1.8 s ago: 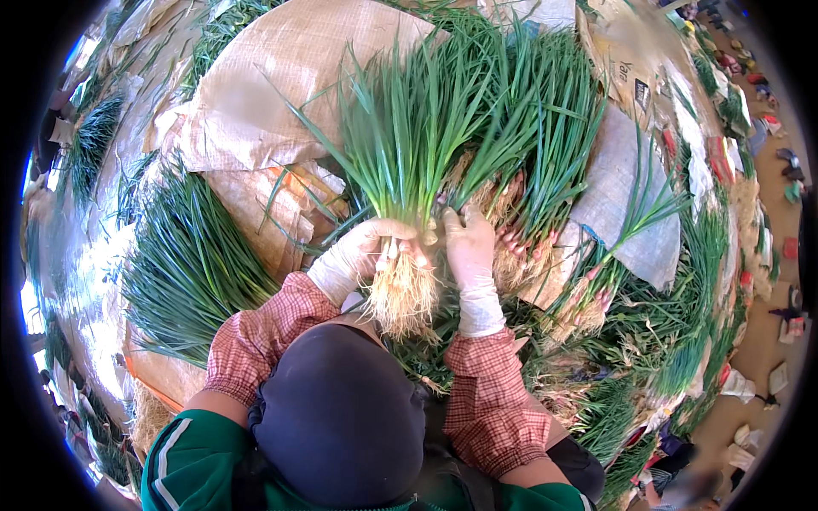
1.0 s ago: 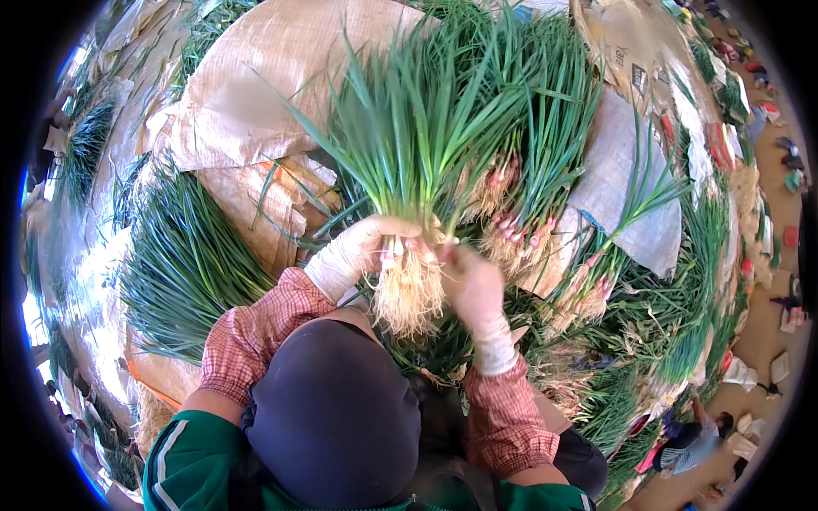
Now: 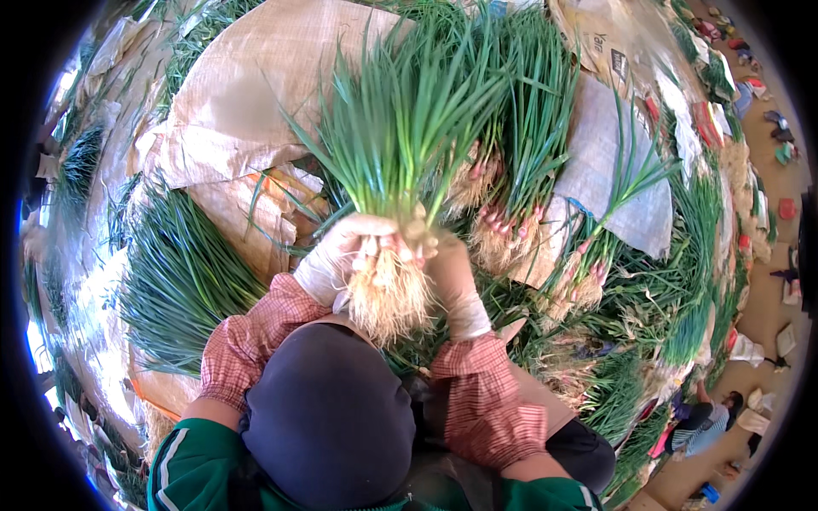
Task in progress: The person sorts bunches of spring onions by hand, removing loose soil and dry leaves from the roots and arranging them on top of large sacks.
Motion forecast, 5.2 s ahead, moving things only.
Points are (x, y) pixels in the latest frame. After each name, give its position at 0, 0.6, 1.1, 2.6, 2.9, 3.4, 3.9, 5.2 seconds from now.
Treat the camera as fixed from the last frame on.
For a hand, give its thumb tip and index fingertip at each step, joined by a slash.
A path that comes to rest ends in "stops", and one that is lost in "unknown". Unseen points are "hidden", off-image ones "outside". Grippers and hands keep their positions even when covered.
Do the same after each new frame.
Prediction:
large bunch of spring onions: (394, 189) (396, 179) (405, 183) (395, 195) (398, 175) (460, 104) (598, 78) (112, 81)
left hand: (389, 226)/(424, 216) (393, 206)/(411, 221) (399, 222)/(424, 217) (393, 210)/(415, 212) (382, 180)/(408, 187) (445, 68)/(472, 52) (546, 186)/(582, 131) unknown
right hand: (428, 230)/(419, 237) (445, 214)/(447, 219) (450, 201)/(444, 199) (587, 210)/(582, 209) (671, 397)/(663, 398) (704, 381)/(719, 341) (706, 323)/(749, 164) (427, 295)/(429, 277)

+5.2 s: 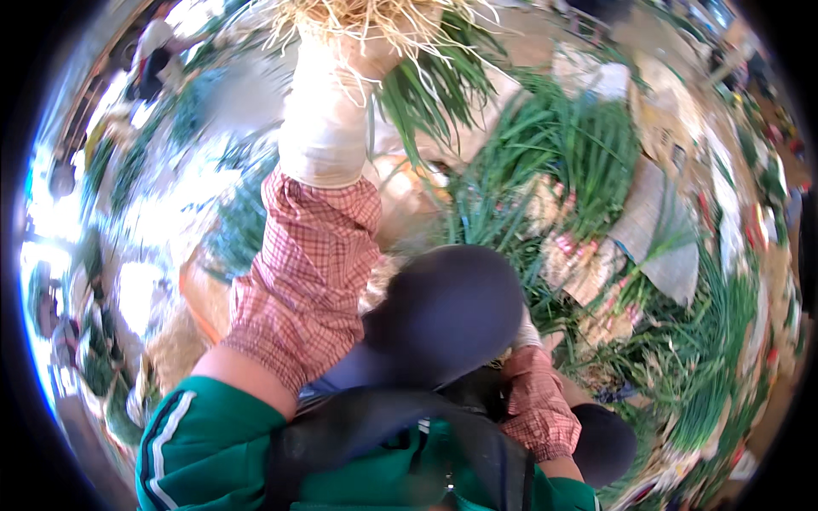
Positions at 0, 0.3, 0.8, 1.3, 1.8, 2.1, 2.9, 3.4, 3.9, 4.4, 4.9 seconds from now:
large bunch of spring onions: (396, 45) (254, 165) (290, 269) (287, 270) (278, 236) stops
medium bunch of spring onions: hidden hidden hidden hidden hidden hidden hidden (568, 213) (549, 226) (541, 216) (527, 206)
left hand: (350, 50)/(365, 25) (222, 170)/(233, 142) (331, 298)/(335, 287) (323, 288)/(315, 296) (307, 295)/(310, 286) (302, 270)/(312, 280) (440, 199)/(447, 200) (539, 247)/(536, 255) (539, 252)/(537, 261) (528, 251)/(525, 258) (515, 242)/(513, 245)

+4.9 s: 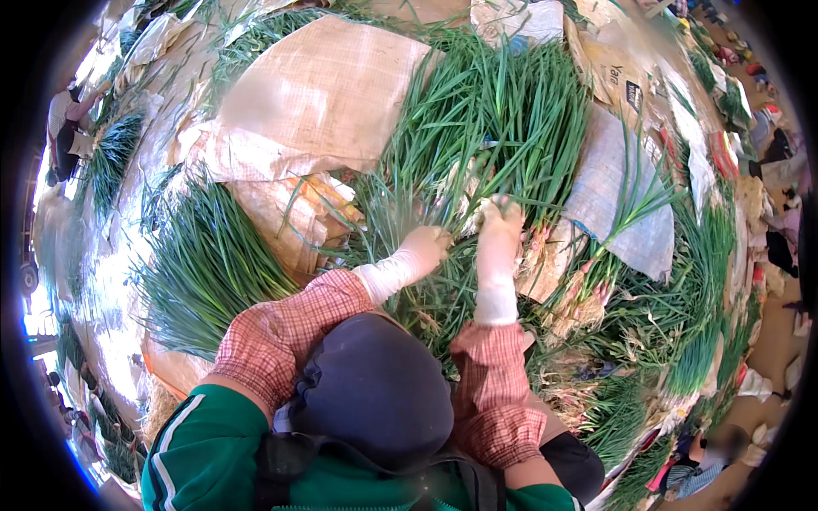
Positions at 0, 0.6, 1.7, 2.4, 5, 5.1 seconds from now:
left hand: (450, 242)/(450, 244) (440, 219)/(446, 252) (475, 231)/(476, 239) (459, 248)/(465, 259) (468, 249)/(471, 246) (473, 245)/(476, 244)
right hand: (497, 202)/(494, 204) (450, 229)/(447, 224) (479, 238)/(478, 238) (470, 229)/(463, 222) (508, 217)/(512, 225) (520, 209)/(522, 220)

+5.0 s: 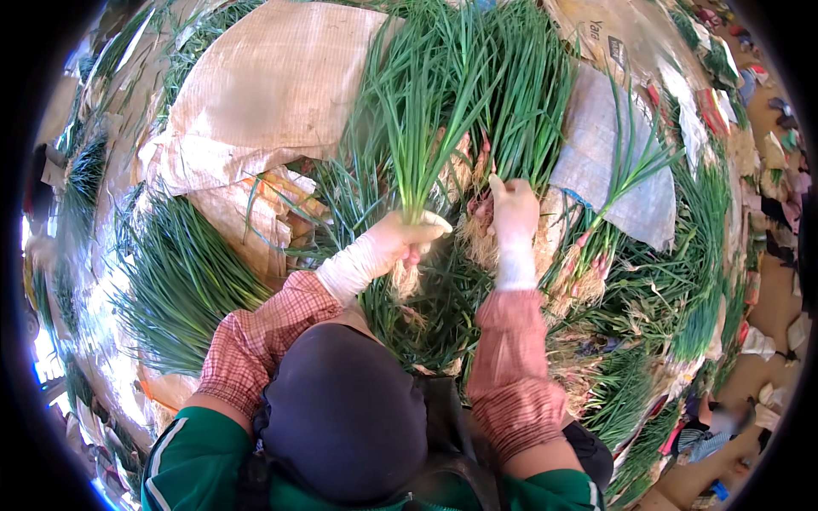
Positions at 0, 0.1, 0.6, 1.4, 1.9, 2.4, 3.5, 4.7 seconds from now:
medium bunch of spring onions: (413, 185) (421, 181) (413, 188) (409, 188) (403, 177) (409, 182) (417, 192) (438, 182)
small bunch of spring onions: hidden hidden hidden hidden hidden hidden (450, 203) (630, 226)
left hand: (443, 234)/(448, 228) (449, 228)/(453, 225) (435, 238)/(431, 235) (433, 234)/(431, 231) (438, 221)/(435, 225) (434, 226)/(428, 231) (424, 218)/(444, 218) (467, 234)/(467, 230)
right hand: (488, 190)/(494, 198) (500, 180)/(504, 191) (454, 224)/(446, 232) (470, 207)/(460, 206) (479, 202)/(479, 209) (456, 205)/(443, 199) (433, 246)/(429, 243) (510, 220)/(514, 231)

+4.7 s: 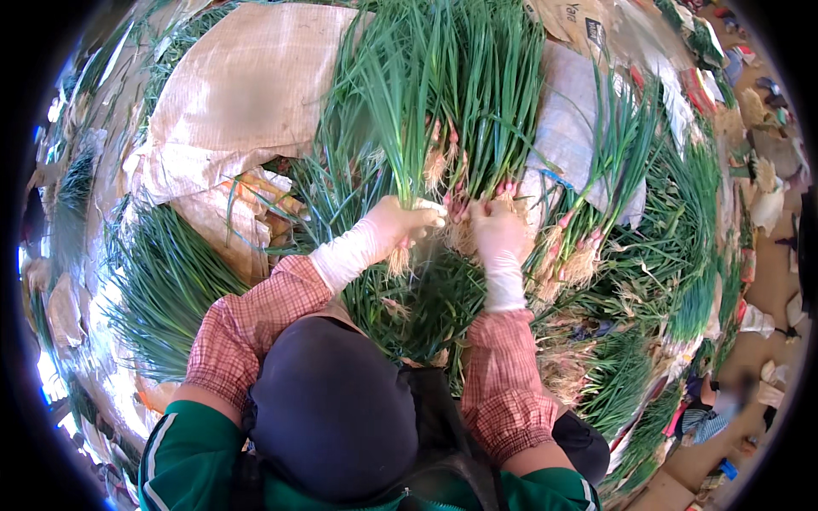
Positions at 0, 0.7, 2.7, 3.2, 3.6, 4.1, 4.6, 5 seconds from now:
medium bunch of spring onions: (406, 172) (355, 158) (369, 157) (357, 157) (367, 157) (362, 161) (356, 160) (357, 154)
left hand: (439, 222)/(440, 219) (375, 181)/(387, 192) (392, 195)/(402, 189) (382, 175)/(396, 164) (407, 194)/(402, 197) (389, 197)/(396, 204) (374, 198)/(386, 187) (394, 192)/(385, 190)
right hand: (483, 206)/(488, 217) (411, 238)/(409, 244) (424, 213)/(434, 191) (429, 229)/(427, 224) (402, 208)/(408, 212) (431, 175)/(411, 181) (413, 247)/(412, 268) (426, 193)/(431, 202)

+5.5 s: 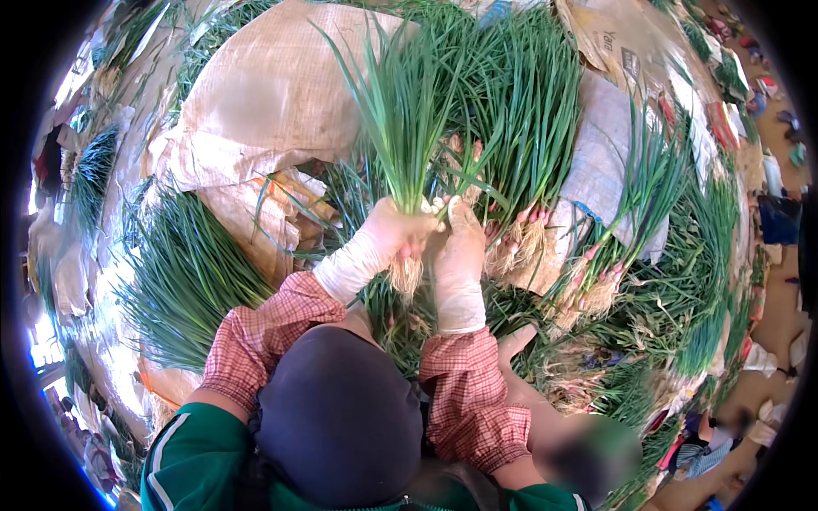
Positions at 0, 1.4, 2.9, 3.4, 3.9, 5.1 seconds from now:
medium bunch of spring onions: (408, 179) (441, 182) (456, 189) (436, 200) (444, 195) (425, 206)
left hand: (436, 222)/(433, 226) (468, 228)/(463, 228) (469, 243)/(463, 242) (456, 250)/(452, 246) (462, 254)/(453, 251) (441, 246)/(459, 250)
right hand: (461, 199)/(448, 198) (482, 231)/(492, 240) (507, 211)/(498, 205) (457, 247)/(450, 245) (493, 197)/(495, 196) (522, 212)/(530, 211)

